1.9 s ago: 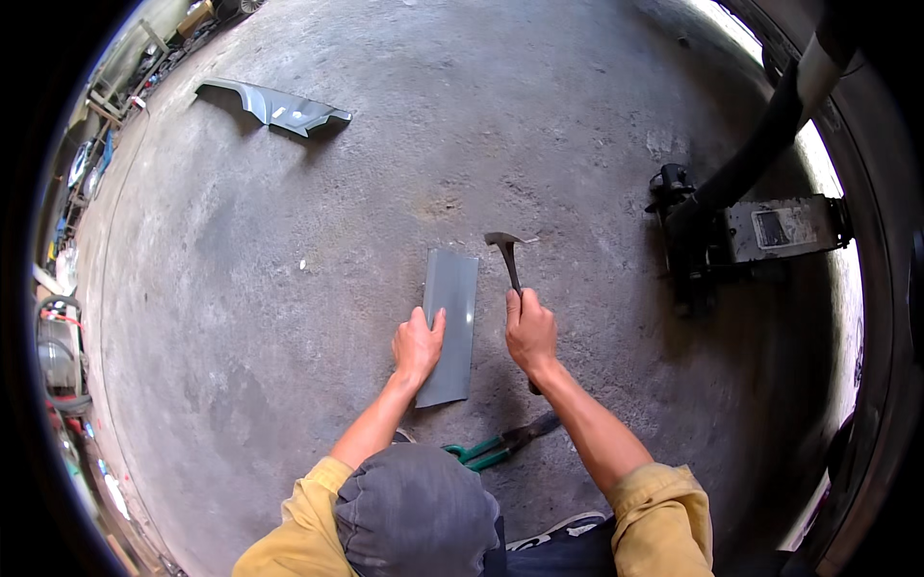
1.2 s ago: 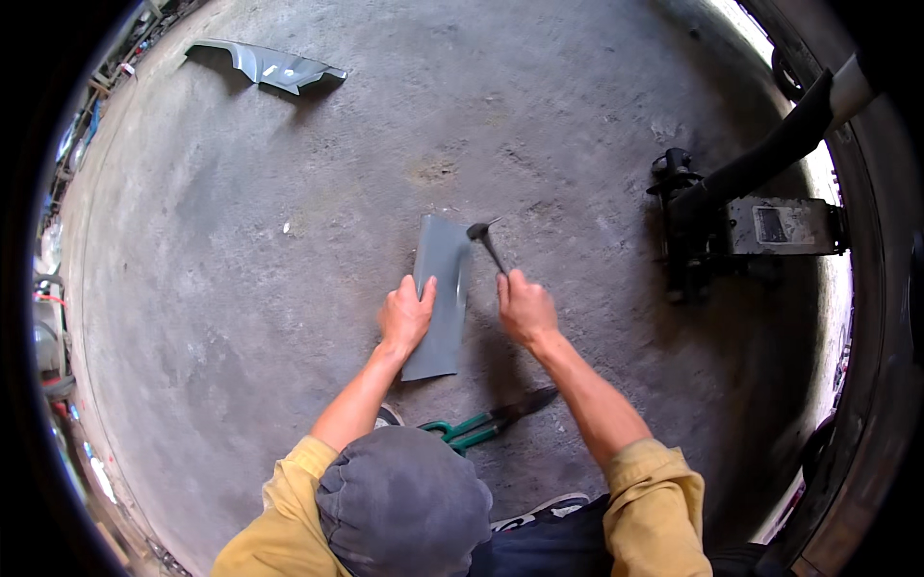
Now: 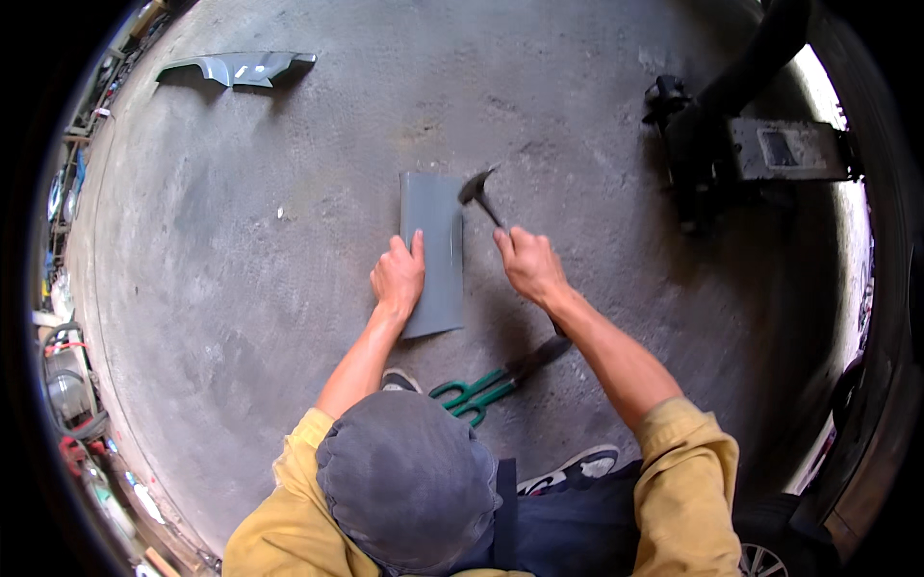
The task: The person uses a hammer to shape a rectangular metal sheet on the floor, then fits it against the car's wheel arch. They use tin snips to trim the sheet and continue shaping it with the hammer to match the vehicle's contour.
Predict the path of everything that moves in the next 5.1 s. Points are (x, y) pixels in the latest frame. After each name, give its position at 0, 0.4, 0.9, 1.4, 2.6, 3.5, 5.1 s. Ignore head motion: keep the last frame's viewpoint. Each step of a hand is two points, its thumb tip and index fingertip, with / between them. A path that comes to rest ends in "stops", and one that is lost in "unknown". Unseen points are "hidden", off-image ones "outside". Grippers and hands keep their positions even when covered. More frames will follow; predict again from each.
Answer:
gray rectangular metal sheet: (433, 254) (436, 250) (429, 240) (431, 245) (425, 253) (418, 254) (422, 238)
steel hammer: (501, 228) (517, 223) (508, 226) (511, 259) (499, 216) (476, 239) (492, 271)
left hand: (419, 235)/(402, 257) (424, 229)/(404, 250) (417, 226)/(398, 246) (417, 225)/(398, 245) (413, 233)/(394, 252) (401, 233)/(386, 255) (409, 210)/(392, 232)
right hand: (499, 234)/(513, 250) (513, 227)/(529, 241) (500, 237)/(517, 243) (507, 252)/(528, 259) (493, 215)/(511, 227) (471, 241)/(491, 253) (491, 275)/(513, 278)

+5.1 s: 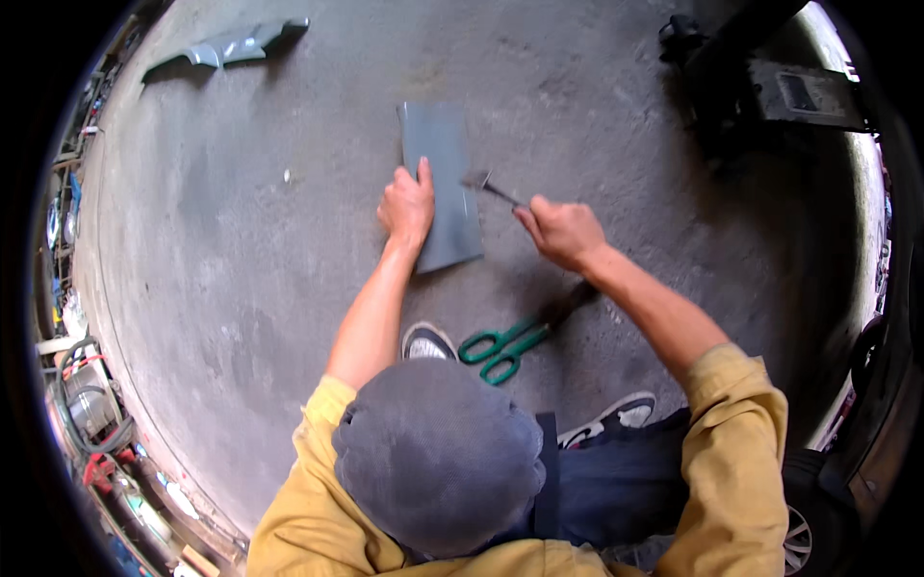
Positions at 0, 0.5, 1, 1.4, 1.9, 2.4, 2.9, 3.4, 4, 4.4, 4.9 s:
gray rectangular metal sheet: (442, 185) (441, 179) (435, 176) (436, 172) (435, 171) (443, 173) (612, 180) (715, 244) (683, 243) (654, 240) (642, 251)
steel hammer: (524, 208) (525, 239) (529, 219) (517, 234) (508, 208) (600, 175) (707, 229) stops
left hand: (426, 157)/(409, 182) (423, 154)/(407, 178) (419, 149)/(403, 171) (418, 145)/(403, 167) (418, 144)/(402, 167) (420, 139)/(418, 160) (596, 130)/(600, 148) (646, 161)/(633, 179) (658, 191)/(652, 193) (632, 181)/(634, 191) (629, 185)/(629, 195)
right hand: (519, 217)/(541, 219) (518, 240)/(541, 240) (521, 223)/(542, 224) (512, 233)/(535, 234) (500, 214)/(523, 219) (588, 180)/(603, 180) (680, 226)/(646, 238) (698, 282)/(683, 290) (672, 285)/(638, 286) (652, 290)/(636, 269) (683, 271)/(652, 260)

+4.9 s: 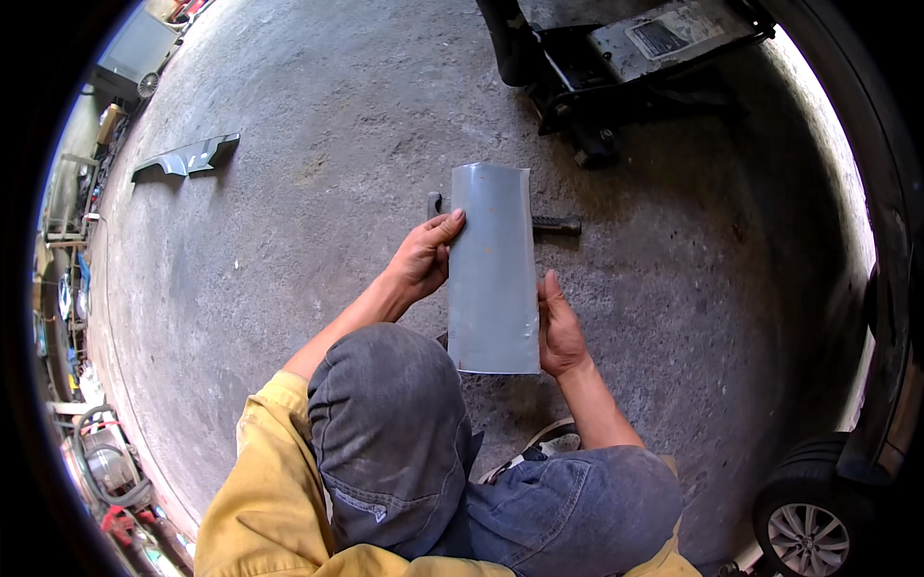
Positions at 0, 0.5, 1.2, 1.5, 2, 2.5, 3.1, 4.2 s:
gray rectangular metal sheet: (492, 270) (489, 270) (504, 264) (522, 258) (555, 252) (548, 248) (539, 249) (558, 240)
left hand: (455, 211)/(472, 220) (459, 213)/(473, 223) (479, 240)/(486, 240) (480, 245)/(485, 250) (493, 264)/(502, 272) (498, 287)/(504, 293) (496, 288)/(495, 296) (499, 230)/(498, 226)
right hand: (546, 277)/(508, 275) (527, 286)/(505, 278) (539, 281)/(519, 280) (556, 276)/(536, 276) (578, 278)/(562, 269) (564, 281)/(548, 274) (557, 282)/(540, 277) (594, 281)/(591, 272)

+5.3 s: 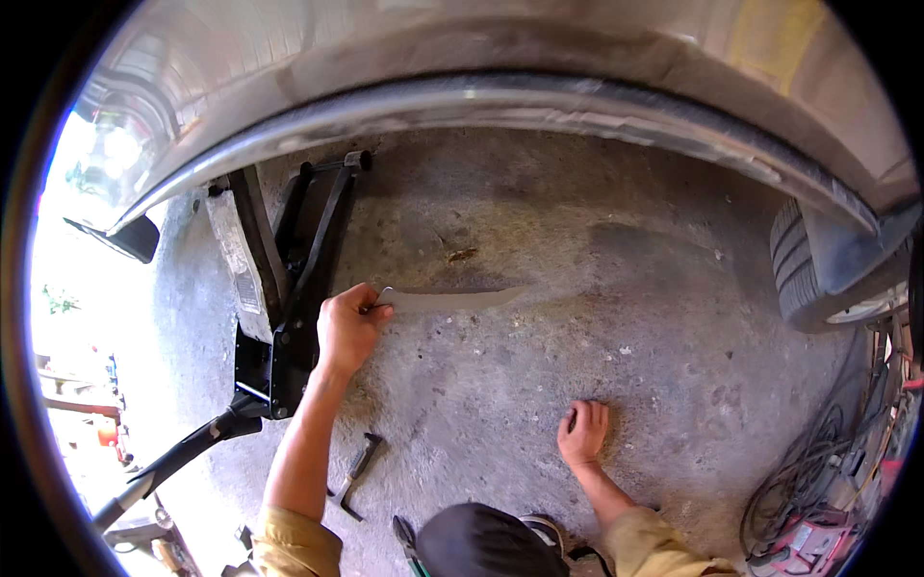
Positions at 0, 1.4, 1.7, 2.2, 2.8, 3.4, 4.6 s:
gray rectangular metal sheet: (455, 300) (494, 241) (414, 75) (481, 41) (508, 39) (460, 37) (402, 101)
left hand: (385, 309)/(374, 305) (376, 259)/(374, 252) (273, 274)/(267, 194) (452, 82)/(403, 37) (504, 62)/(448, 24) (506, 66)/(453, 26) (320, 161)/(318, 140)
right hand: (573, 409)/(576, 405) (534, 284)/(508, 229) (449, 198)/(484, 144) (408, 96)/(470, 108) (439, 107)/(476, 115) (280, 170)/(385, 113) (379, 163)/(399, 128)

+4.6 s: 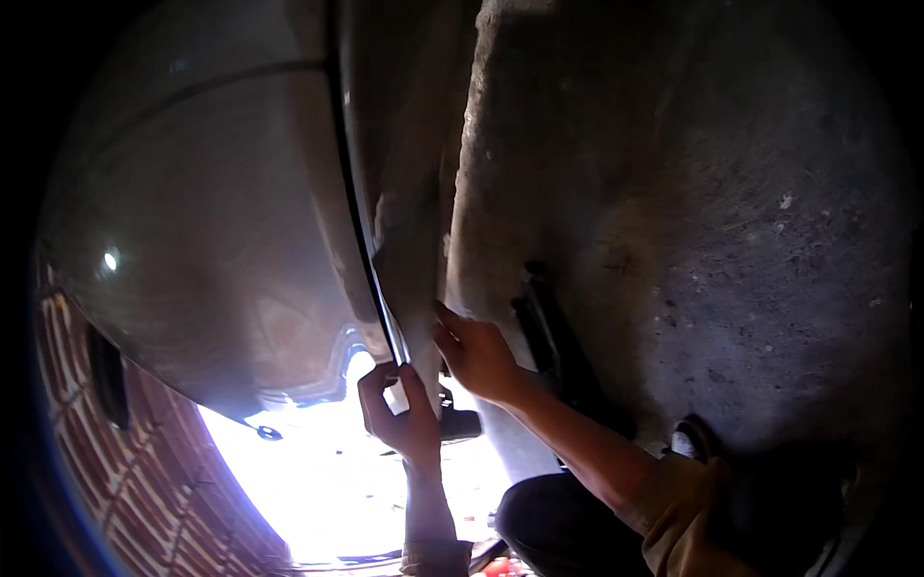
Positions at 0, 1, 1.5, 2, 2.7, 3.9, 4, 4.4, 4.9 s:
gray rectangular metal sheet: (409, 310) (426, 299) (431, 280) (421, 241) (425, 257) (413, 278) (413, 280) (414, 285) (426, 272)
left hand: (402, 368)/(392, 366) (423, 338)/(437, 320) (416, 350)/(438, 279) (412, 358)/(437, 284) (412, 354)/(438, 283) (410, 326)/(426, 285) (410, 327)/(426, 286) (409, 329)/(426, 290) (420, 326)/(435, 275)
right hand: (438, 332)/(435, 304) (429, 309)/(431, 304) (411, 300)/(435, 297) (407, 296)/(415, 245) (406, 292)/(420, 258) (396, 265)/(425, 224) (399, 269)/(425, 227) (400, 272)/(426, 237) (414, 251)/(434, 219)

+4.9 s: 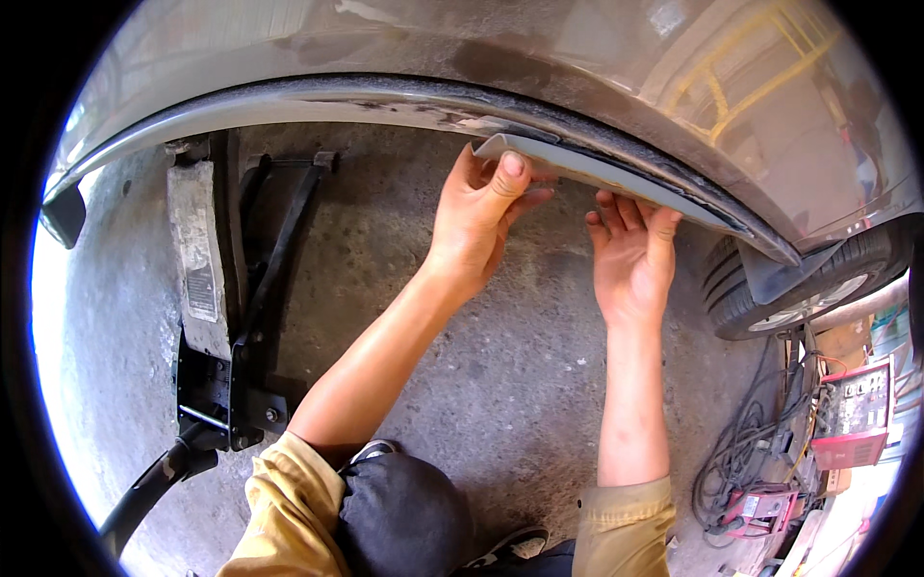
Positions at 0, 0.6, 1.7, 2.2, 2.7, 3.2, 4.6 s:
gray rectangular metal sheet: (603, 173) (588, 221) (591, 224) (581, 220) (582, 228) (588, 231) (567, 228)
left hand: (514, 151)/(521, 138) (473, 159)/(525, 138) (483, 147)/(540, 137) (471, 148)/(532, 145) (471, 153)/(534, 147) (483, 160)/(532, 148) (469, 160)/(517, 167)
right hand: (681, 213)/(638, 182) (702, 358)/(684, 311) (674, 320)/(671, 301) (677, 327)/(670, 309) (675, 329)/(673, 310) (678, 332)/(674, 310) (666, 335)/(658, 315)

